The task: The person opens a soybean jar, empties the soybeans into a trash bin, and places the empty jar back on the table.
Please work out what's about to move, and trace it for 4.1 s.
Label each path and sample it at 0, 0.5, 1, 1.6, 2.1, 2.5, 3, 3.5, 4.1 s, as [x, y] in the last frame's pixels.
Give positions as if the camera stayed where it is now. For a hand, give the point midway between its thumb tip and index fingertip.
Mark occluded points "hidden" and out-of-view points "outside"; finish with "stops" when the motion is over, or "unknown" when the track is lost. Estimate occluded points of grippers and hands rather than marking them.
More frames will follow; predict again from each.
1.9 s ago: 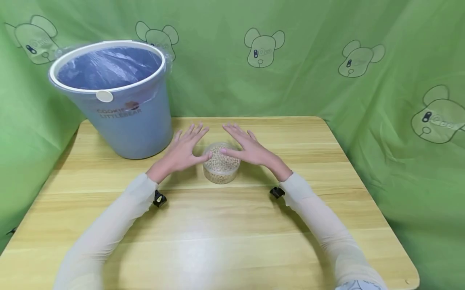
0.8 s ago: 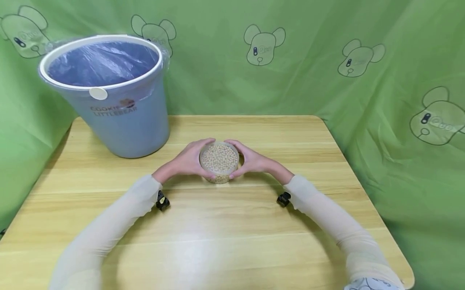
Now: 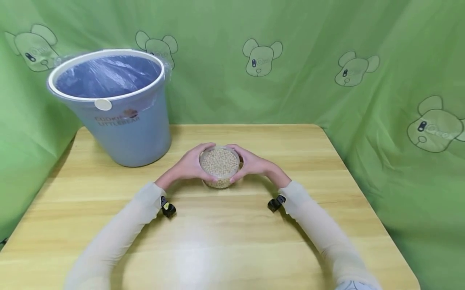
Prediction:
clear round plastic jar: [219, 168] [222, 143] [220, 135] [214, 134] [216, 139] [217, 139] [216, 140] [215, 138] [216, 142]
translucent round lid: [219, 161] [221, 134] [219, 126] [213, 126] [215, 131] [213, 134] [213, 132] [211, 132] [215, 134]
left hand: [228, 161] [228, 134] [225, 125] [219, 125] [224, 130] [229, 131] [227, 129] stops
right hand: [238, 164] [241, 137] [238, 129] [230, 132] [231, 135] [229, 138] [227, 137] [224, 138] [230, 136]

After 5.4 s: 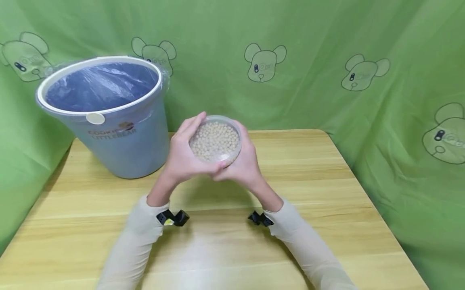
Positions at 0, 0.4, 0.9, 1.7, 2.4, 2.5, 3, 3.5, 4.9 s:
clear round plastic jar: [217, 147] [217, 138] [216, 140] [213, 151] [219, 137] [220, 137] [227, 134] [241, 124] [242, 124]
translucent round lid: [215, 141] [215, 132] [213, 135] [212, 143] [217, 132] [217, 132] [201, 122] [189, 135] [199, 176]
left hand: [226, 136] [223, 131] [224, 132] [220, 140] [225, 130] [226, 130] [210, 121] [199, 134] [208, 174]
right hand: [229, 144] [229, 139] [228, 140] [229, 146] [234, 136] [235, 135] [240, 133] [255, 123] [258, 122]

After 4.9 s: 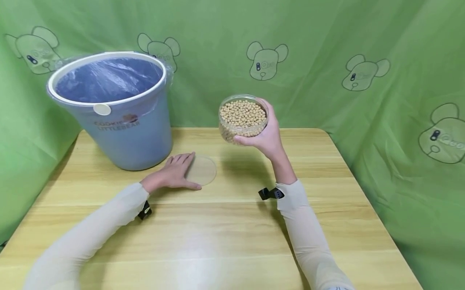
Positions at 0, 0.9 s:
left hand: [209, 169] [164, 95]

